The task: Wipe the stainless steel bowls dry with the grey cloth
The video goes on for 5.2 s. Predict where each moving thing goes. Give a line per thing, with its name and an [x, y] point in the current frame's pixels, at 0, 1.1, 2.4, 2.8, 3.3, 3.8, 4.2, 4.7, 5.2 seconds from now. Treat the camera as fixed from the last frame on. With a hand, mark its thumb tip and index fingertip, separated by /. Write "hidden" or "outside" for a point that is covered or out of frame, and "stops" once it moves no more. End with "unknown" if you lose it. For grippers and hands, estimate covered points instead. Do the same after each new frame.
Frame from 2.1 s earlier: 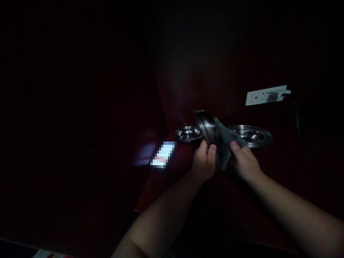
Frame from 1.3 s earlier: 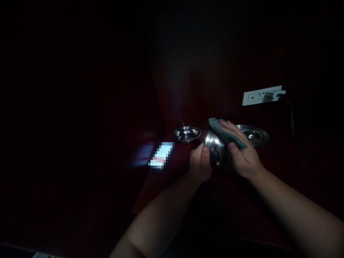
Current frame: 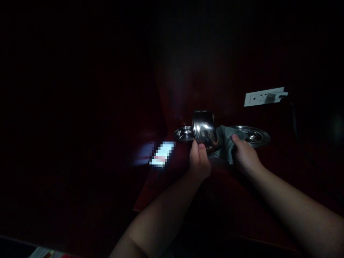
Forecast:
deep stainless steel bowl: [205, 131] [199, 127] [220, 143] [217, 143] [213, 139] [213, 133] [216, 127] [211, 126] [200, 129]
grey cloth: hidden [215, 141] [235, 135] [234, 140] [231, 144] [228, 147] [229, 147] [230, 147] hidden
left hand: [202, 143]/[209, 135] [205, 142]/[212, 137] [212, 151]/[222, 158] [207, 150]/[218, 158] [203, 149]/[219, 153] [208, 147]/[222, 146] [215, 147]/[224, 142] [220, 148]/[227, 139] [219, 146]/[224, 142]

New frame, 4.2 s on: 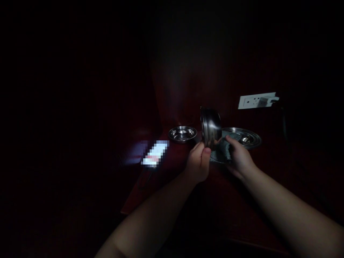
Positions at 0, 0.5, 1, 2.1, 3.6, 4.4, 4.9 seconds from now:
deep stainless steel bowl: [211, 128] [206, 126] [195, 129] [219, 150] [204, 135] [215, 150] [204, 142]
grey cloth: [223, 148] [223, 148] hidden [232, 136] hidden [223, 144] [223, 146]
left hand: [209, 148]/[219, 143] [214, 149]/[222, 140] [213, 147]/[218, 143] [211, 154]/[215, 165] [215, 149]/[216, 141] [212, 152]/[218, 158] [187, 141]/[196, 148]

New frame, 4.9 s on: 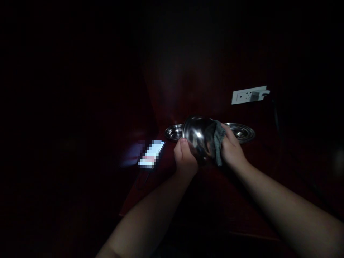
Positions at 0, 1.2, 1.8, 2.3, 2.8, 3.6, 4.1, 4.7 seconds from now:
deep stainless steel bowl: [199, 138] [199, 133] [208, 139] [212, 143] [216, 140] [224, 136] [223, 135] [198, 129]
grey cloth: [218, 141] [211, 139] [216, 140] [227, 136] [231, 130] [242, 134] [239, 135] [216, 139]
left hand: [182, 139]/[192, 145] [192, 134]/[201, 126] [203, 145]/[211, 153] [201, 147]/[203, 159] [208, 154]/[207, 164] [214, 155]/[214, 163] [214, 155]/[219, 159] [210, 149]/[212, 144]
right hand: [220, 130]/[215, 122] [210, 143]/[210, 123] [217, 139]/[215, 120] [216, 140]/[217, 130] [224, 130]/[219, 135] [239, 128]/[229, 132] [234, 128]/[227, 131] [215, 137]/[211, 127]

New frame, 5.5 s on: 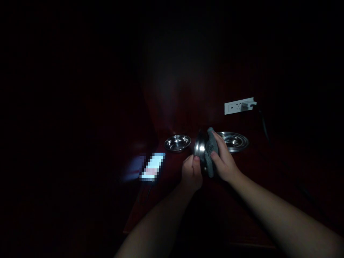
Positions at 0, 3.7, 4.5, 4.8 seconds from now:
grey cloth: [211, 150] [198, 157] [213, 147] [214, 146]
right hand: [211, 152]/[212, 132] [197, 165]/[198, 141] [212, 144]/[210, 137] [213, 144]/[211, 136]

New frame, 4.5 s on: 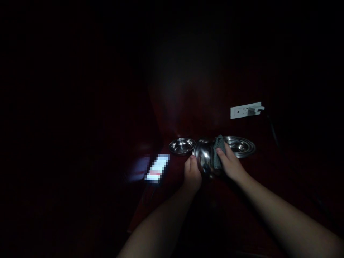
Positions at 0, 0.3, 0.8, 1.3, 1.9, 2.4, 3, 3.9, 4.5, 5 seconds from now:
deep stainless steel bowl: [206, 157] [207, 157] [208, 156] [207, 156] [207, 155] [207, 157] [214, 157] [209, 159] [198, 154] [188, 151]
grey cloth: [218, 151] [220, 150] [220, 151] [219, 152] [219, 151] [221, 150] [224, 148] [217, 151] [214, 154] [206, 161]
left hand: [193, 154]/[202, 157] [195, 155]/[205, 159] [197, 157]/[205, 167] [195, 157]/[204, 165] [192, 155]/[203, 161] [194, 156]/[204, 163] [203, 161]/[210, 172] [201, 160]/[211, 166] [186, 155]/[197, 156] [180, 151]/[189, 149]
right hand: [217, 148]/[215, 141] [218, 148]/[217, 140] [219, 148]/[217, 139] [218, 149]/[216, 139] [219, 148]/[216, 142] [221, 147]/[218, 144] [223, 148]/[220, 142] [217, 155]/[212, 141] [215, 152]/[208, 153] [208, 163]/[197, 154]

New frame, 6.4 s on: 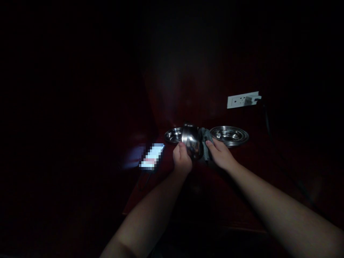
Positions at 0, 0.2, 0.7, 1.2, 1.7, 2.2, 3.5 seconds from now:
right hand: [206, 141]/[202, 144] [206, 141]/[202, 143] [206, 141]/[201, 144] [205, 142]/[200, 143] [205, 142]/[199, 141] [206, 142]/[198, 139] [205, 142]/[201, 137]

